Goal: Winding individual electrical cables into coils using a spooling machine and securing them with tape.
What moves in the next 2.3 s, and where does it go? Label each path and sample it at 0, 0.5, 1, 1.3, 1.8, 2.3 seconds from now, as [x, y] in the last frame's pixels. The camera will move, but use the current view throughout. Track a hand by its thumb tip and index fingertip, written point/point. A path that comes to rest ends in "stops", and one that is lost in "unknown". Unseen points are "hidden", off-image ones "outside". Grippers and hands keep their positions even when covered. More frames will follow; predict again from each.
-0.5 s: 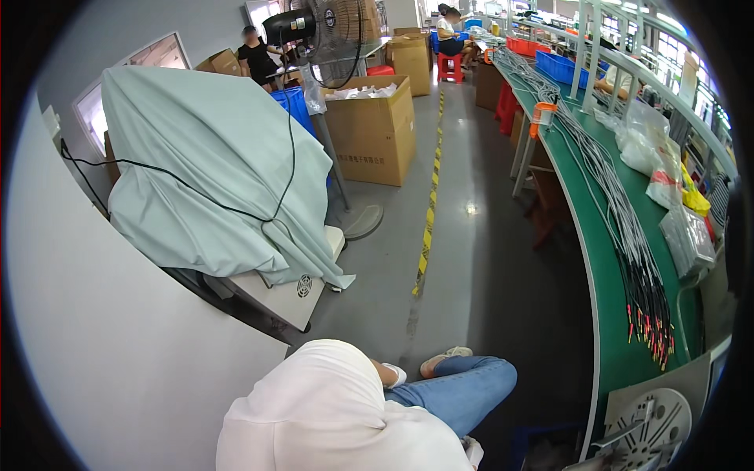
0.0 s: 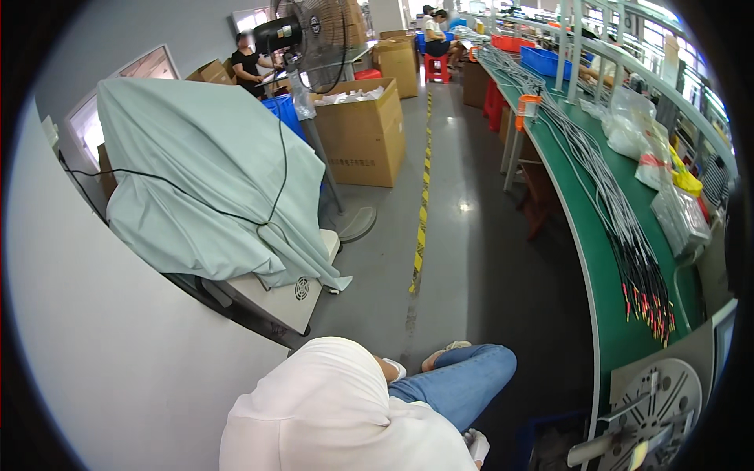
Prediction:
left hand: [400, 377]/[397, 376] [405, 373]/[401, 372] [401, 367]/[399, 359] [406, 379]/[400, 377] [454, 365]/[450, 365] [416, 380]/[412, 382]
right hand: [474, 430]/[470, 431] [478, 430]/[476, 431] [480, 431]/[477, 431] [485, 434]/[483, 432] outside/[478, 469] [493, 452]/[486, 452]

